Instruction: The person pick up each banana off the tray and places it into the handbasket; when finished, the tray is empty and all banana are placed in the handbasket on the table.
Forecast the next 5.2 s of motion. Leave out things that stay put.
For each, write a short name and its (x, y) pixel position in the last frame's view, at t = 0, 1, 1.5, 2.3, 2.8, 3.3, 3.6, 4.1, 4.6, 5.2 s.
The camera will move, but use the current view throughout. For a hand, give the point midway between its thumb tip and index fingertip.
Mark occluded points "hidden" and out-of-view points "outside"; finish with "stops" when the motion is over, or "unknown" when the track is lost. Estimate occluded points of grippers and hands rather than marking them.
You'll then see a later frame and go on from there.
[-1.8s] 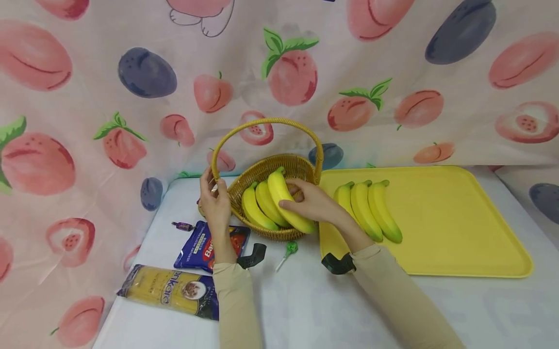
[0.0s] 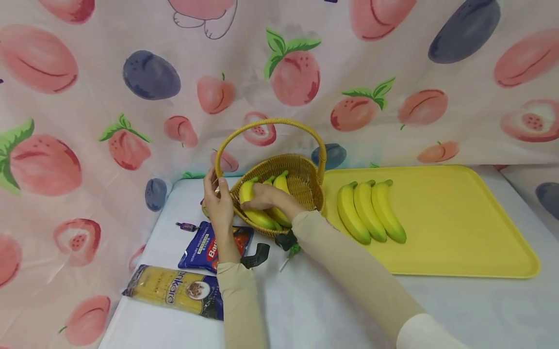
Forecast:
yellow banana: (384, 211) (384, 211) (384, 211) (384, 211) (384, 211) (383, 210) (384, 208) (384, 206) (376, 203) (363, 204)
right hand: (249, 202) (275, 189) (298, 194) (347, 195) (379, 194) (383, 204) (386, 202) (387, 198) (379, 196) (366, 202)

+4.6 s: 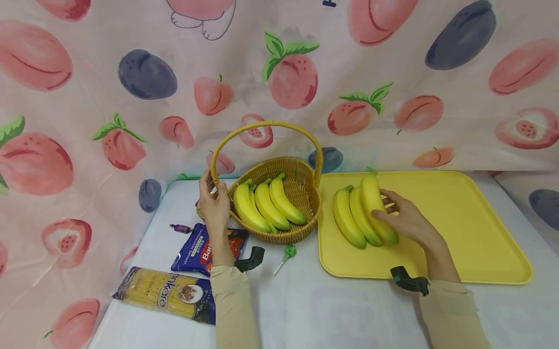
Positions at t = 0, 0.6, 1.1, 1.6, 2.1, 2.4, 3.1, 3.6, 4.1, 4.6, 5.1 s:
yellow banana: (373, 207) (359, 209) (347, 210) (335, 212) (317, 211) (306, 204) (285, 191) (271, 191) (264, 197) (261, 200) (260, 200)
right hand: (375, 200) (362, 206) (352, 211) (341, 214) (322, 212) (309, 202) (284, 181) (269, 179) (263, 184) (261, 189) (284, 188)

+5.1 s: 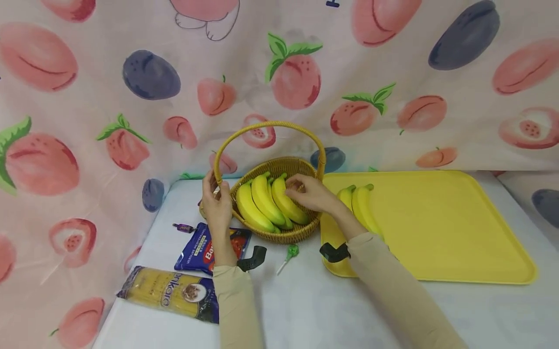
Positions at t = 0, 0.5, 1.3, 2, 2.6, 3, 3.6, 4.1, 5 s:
yellow banana: (364, 210) (364, 210) (364, 210) (358, 213) (360, 213) (359, 210) (353, 209) (339, 216) (309, 208)
right hand: (286, 188) (316, 195) (363, 202) (364, 206) (364, 207) (363, 205) (360, 210) (348, 222) (317, 214)

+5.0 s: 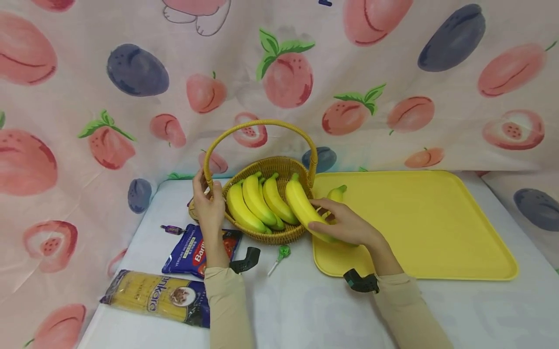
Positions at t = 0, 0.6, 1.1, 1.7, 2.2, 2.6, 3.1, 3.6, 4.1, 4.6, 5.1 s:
yellow banana: (302, 207) (289, 198) (276, 193) (269, 192) (269, 194) stops
yellow banana: (335, 196) (335, 196) (335, 196) (335, 196) (335, 196) (335, 196) (335, 196) (335, 196) (335, 196) (345, 215) (344, 217)
right hand: (309, 213) (292, 197) (278, 189) (269, 193) (270, 193) (272, 190) (286, 191) (314, 205) (340, 208) (341, 212) (340, 212)

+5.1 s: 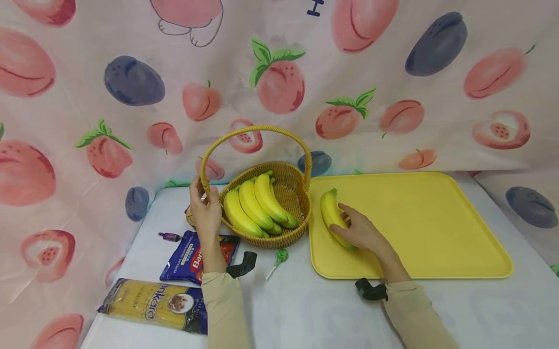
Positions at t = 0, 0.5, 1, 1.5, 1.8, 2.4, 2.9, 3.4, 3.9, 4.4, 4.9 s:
yellow banana: (332, 216) (331, 216) (326, 216) (312, 216) (304, 207) (291, 196) (283, 193) (279, 193) stops
right hand: (336, 215) (334, 215) (331, 218) (322, 222) (312, 212) (294, 193) (285, 184) (283, 186) stops

